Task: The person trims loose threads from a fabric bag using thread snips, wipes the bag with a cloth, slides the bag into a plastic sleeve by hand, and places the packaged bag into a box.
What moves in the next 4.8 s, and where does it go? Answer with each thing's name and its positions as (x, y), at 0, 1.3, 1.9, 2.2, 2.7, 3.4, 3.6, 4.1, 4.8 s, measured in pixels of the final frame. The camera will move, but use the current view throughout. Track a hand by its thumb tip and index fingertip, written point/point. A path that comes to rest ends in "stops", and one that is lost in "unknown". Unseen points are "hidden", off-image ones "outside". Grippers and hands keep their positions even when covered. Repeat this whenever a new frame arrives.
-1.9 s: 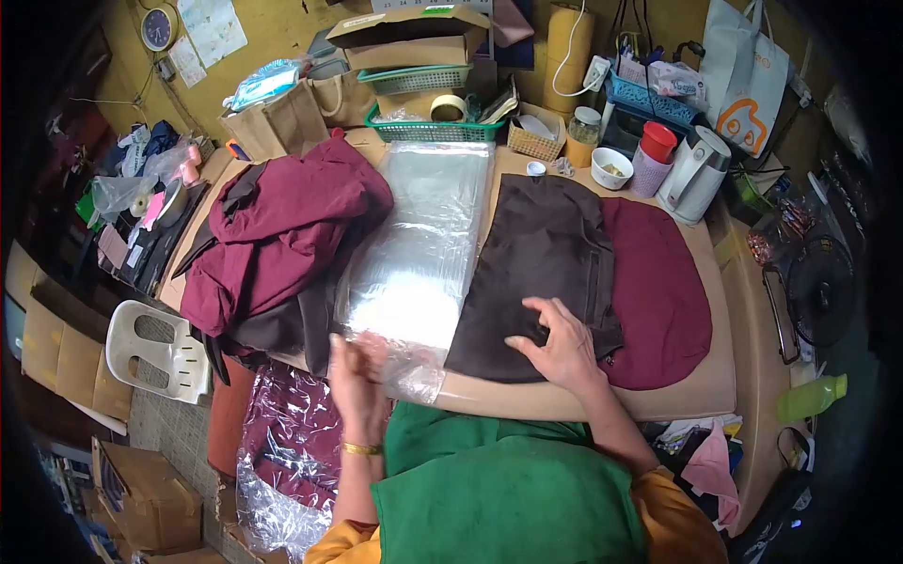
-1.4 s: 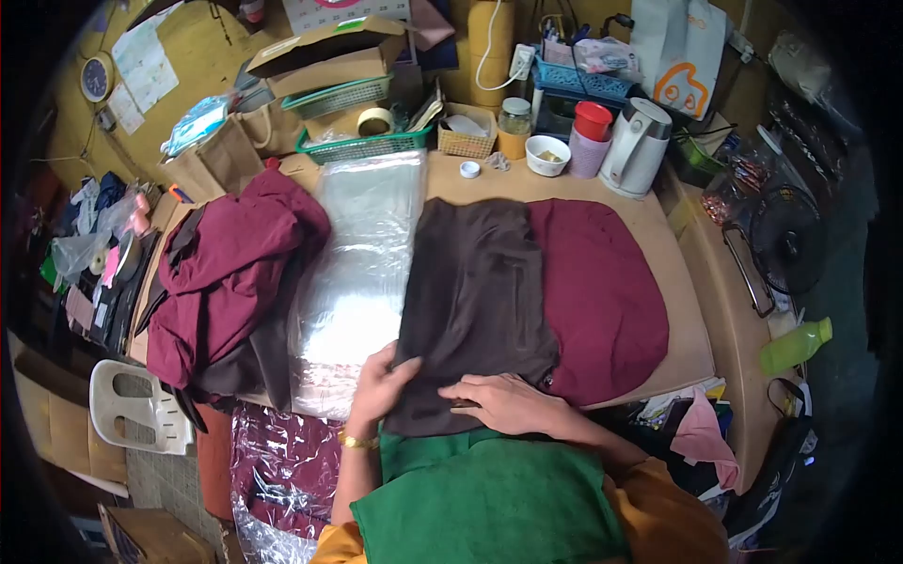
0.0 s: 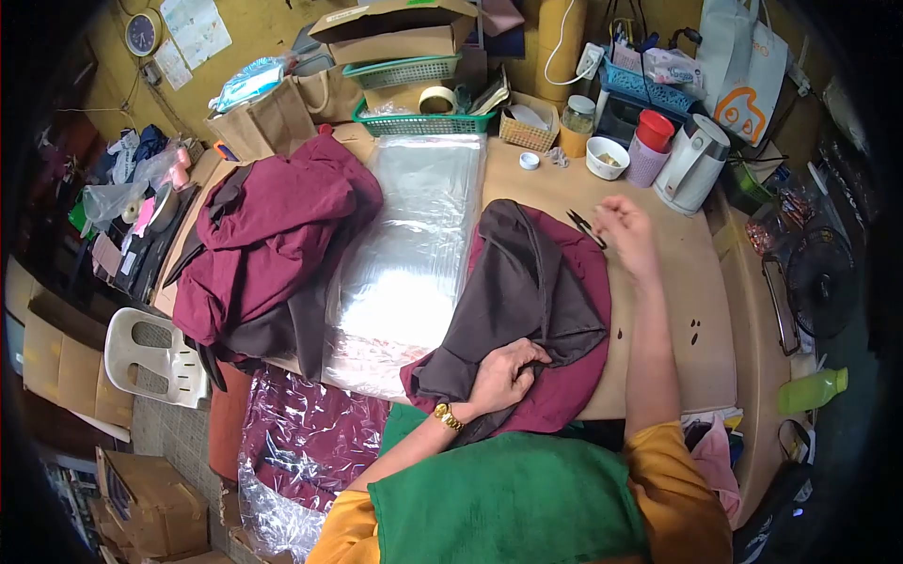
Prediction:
maroon fabric shoulder bag with dark lining: (519, 313) (441, 306) (454, 306) (453, 303) (446, 314) (443, 321) (441, 320) (433, 329) (470, 257)
left hand: (524, 372)/(544, 359) (416, 418)/(416, 366) (508, 335)/(494, 315) (509, 343)/(503, 306) (517, 361)/(528, 343) (487, 314)/(475, 318) (484, 355)/(466, 333) (507, 358)/(520, 349) (498, 350)/(497, 343)
right hand: (591, 221)/(596, 202) (580, 337)/(592, 307) (580, 351)/(580, 335) (541, 333)/(538, 312) (545, 367)/(532, 355) (515, 360)/(522, 343) (517, 366)/(522, 348) (461, 371)/(465, 326) (472, 274)/(488, 222)

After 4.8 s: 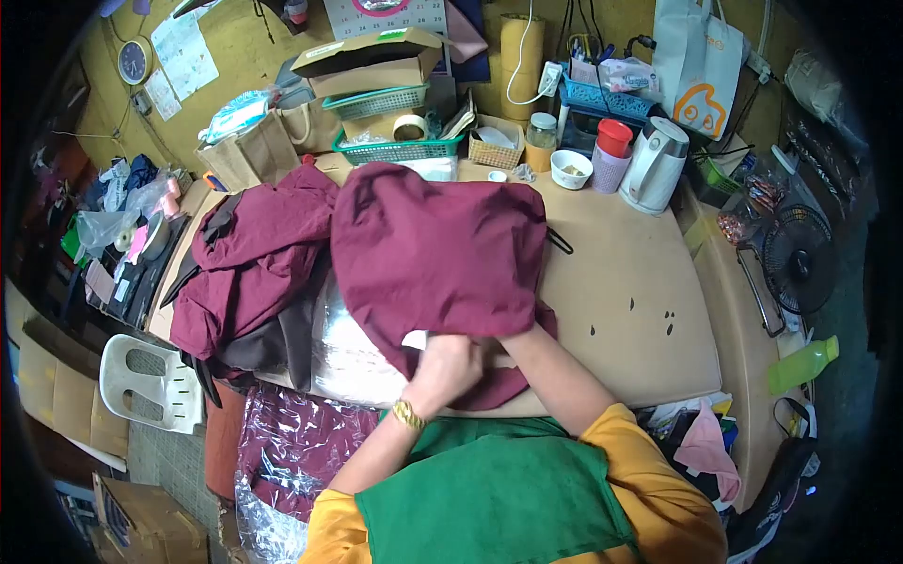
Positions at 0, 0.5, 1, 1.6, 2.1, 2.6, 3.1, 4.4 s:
maroon fabric shoulder bag with dark lining: (440, 265) (454, 288) (431, 299) (438, 315) (422, 315) (430, 307) (455, 299) (488, 286)
left hand: (471, 349)/(471, 342) (439, 349)/(436, 344) (413, 315)/(398, 299) (414, 329)/(402, 314) (443, 325)/(429, 306) (456, 304)/(444, 285) (464, 309)/(452, 287) (435, 373)/(427, 346)
right hand: (442, 280)/(454, 233) (490, 298)/(509, 263) (481, 337)/(485, 310) (476, 365)/(471, 340) (531, 348)/(543, 292) (548, 382)/(521, 364) (502, 329)/(503, 322) (460, 330)/(460, 301)

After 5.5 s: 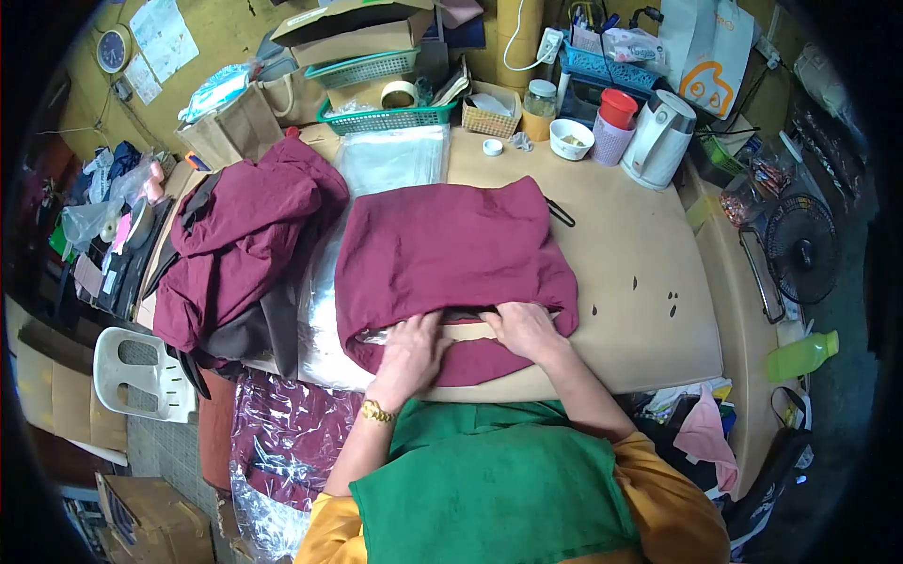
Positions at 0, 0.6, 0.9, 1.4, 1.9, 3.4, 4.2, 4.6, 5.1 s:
maroon fabric shoulder bag with dark lining: (449, 261) (456, 253) (456, 248) (455, 242) (472, 259) (466, 262) (428, 264) stops
left hand: (446, 339)/(436, 315) (471, 326)/(468, 319) (468, 317)/(464, 311) (467, 279)/(468, 265) (459, 366)/(453, 351) (376, 362)/(367, 363) (526, 359)/(510, 329) (500, 335)/(495, 334) (495, 318)/(488, 331)
right hand: (491, 318)/(494, 303) (485, 349)/(482, 320) (480, 336)/(479, 307) (475, 344)/(471, 313) (531, 312)/(522, 294) (582, 291)/(585, 293) (539, 272)/(551, 298) (517, 308)/(519, 333) (541, 289)/(546, 314)

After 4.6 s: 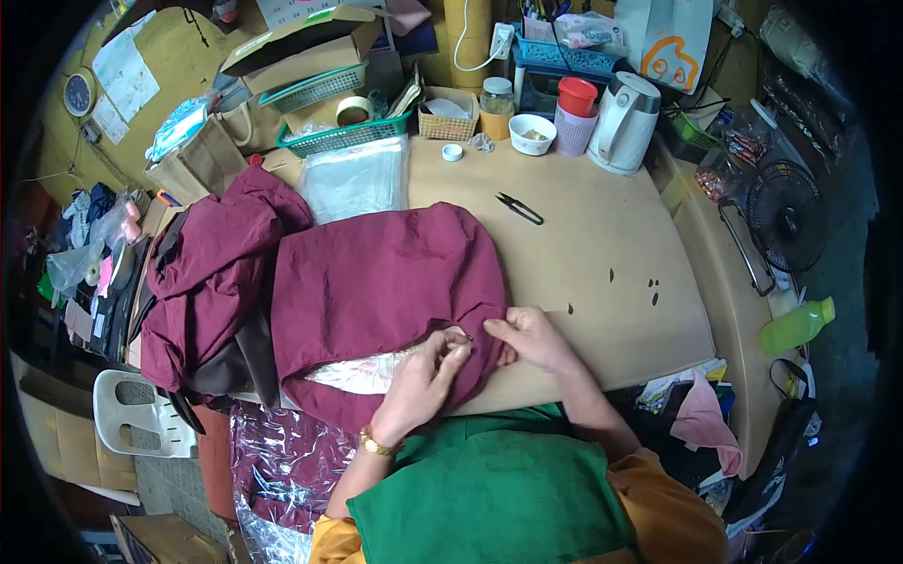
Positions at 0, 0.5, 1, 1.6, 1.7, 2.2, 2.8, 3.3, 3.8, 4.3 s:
maroon fabric shoulder bag with dark lining: (388, 289) (393, 289) (443, 283) (449, 279) (448, 276) (439, 275) (438, 275) (437, 273) (432, 284) (434, 276)
black thread snips: (519, 209) (519, 209) (519, 209) (519, 209) (518, 202) (530, 231) (458, 337) (449, 336) (532, 297) (442, 331)
left hand: (465, 351)/(463, 348) (463, 331)/(457, 345) (350, 362)/(349, 357) (469, 346)/(461, 334) (463, 342)/(454, 338) (461, 342)/(445, 330) (434, 327)/(436, 336) (443, 341)/(436, 343) (331, 439)/(323, 434) (416, 343)/(414, 337)
right hand: (485, 319)/(491, 343) (508, 297)/(517, 321) (582, 271)/(567, 261) (554, 199)/(546, 179) (532, 200)/(524, 182) (560, 214)/(546, 226) (472, 342)/(473, 323) (465, 346)/(471, 342) (552, 295)/(561, 278) (465, 324)/(460, 319)

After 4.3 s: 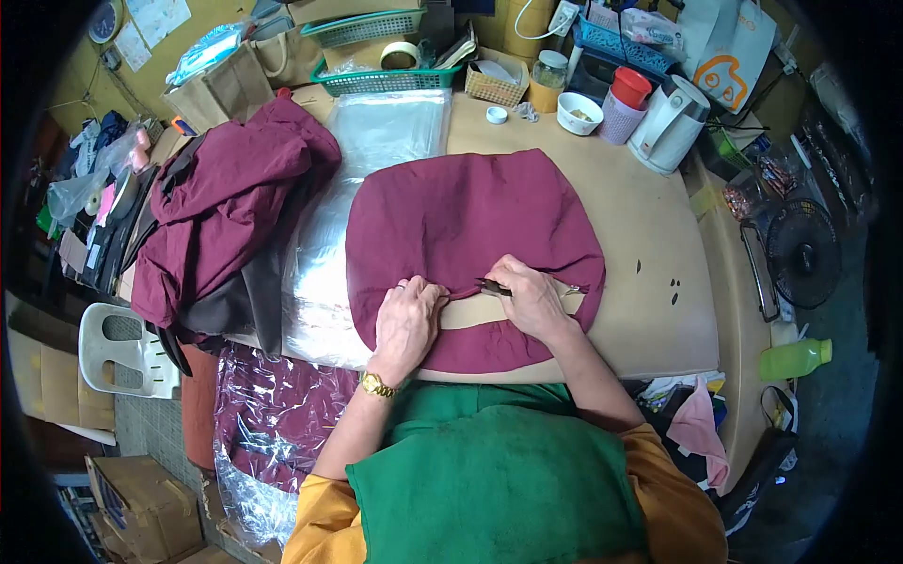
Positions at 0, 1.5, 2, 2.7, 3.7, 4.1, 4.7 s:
maroon fabric shoulder bag with dark lining: (473, 233) (466, 255) (472, 249) stops
black thread snips: (494, 288) (485, 282) (480, 316) (486, 319) (486, 293) (462, 323) (487, 301)
left hand: (442, 300)/(440, 293) (457, 318)/(453, 318) (454, 308)/(444, 309) (409, 305)/(410, 323) (442, 314)/(437, 316) (432, 303)/(429, 311) (454, 341)/(446, 306)
right hand: (495, 288)/(491, 282) (479, 295)/(497, 300) (481, 327)/(489, 306) (480, 324)/(496, 310) (477, 300)/(489, 286) (463, 330)/(472, 309) (475, 308)/(488, 303)

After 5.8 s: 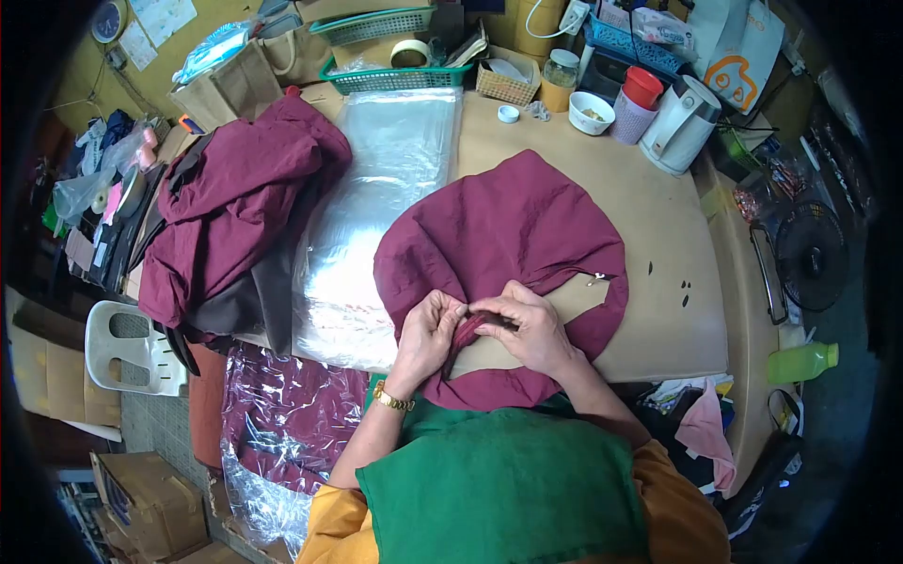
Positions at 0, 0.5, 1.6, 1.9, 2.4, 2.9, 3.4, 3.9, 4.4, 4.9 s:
maroon fabric shoulder bag with dark lining: (494, 243) (499, 245) (505, 244) (509, 242) (490, 256) (450, 212) (433, 236) (438, 247) (431, 254) (441, 243)
black thread snips: (501, 321) (520, 291) (509, 326) (511, 334) (617, 210) (600, 196) stops
left hand: (463, 306)/(460, 314) (473, 334)/(480, 311) (482, 318)/(476, 317) (484, 323)/(480, 322) (407, 354)/(399, 363) (469, 347)/(464, 327) (536, 321)/(505, 290) (512, 298)/(494, 296) (503, 295)/(474, 299) (512, 338)/(494, 294)
right hand: (483, 331)/(479, 304) (500, 295)/(502, 301) (500, 332)/(516, 321) (498, 337)/(511, 326) (609, 214)/(608, 205) (553, 215)/(561, 229) (540, 221)/(551, 251) (520, 297)/(517, 315) (525, 308)/(497, 300) (535, 290)/(518, 282)

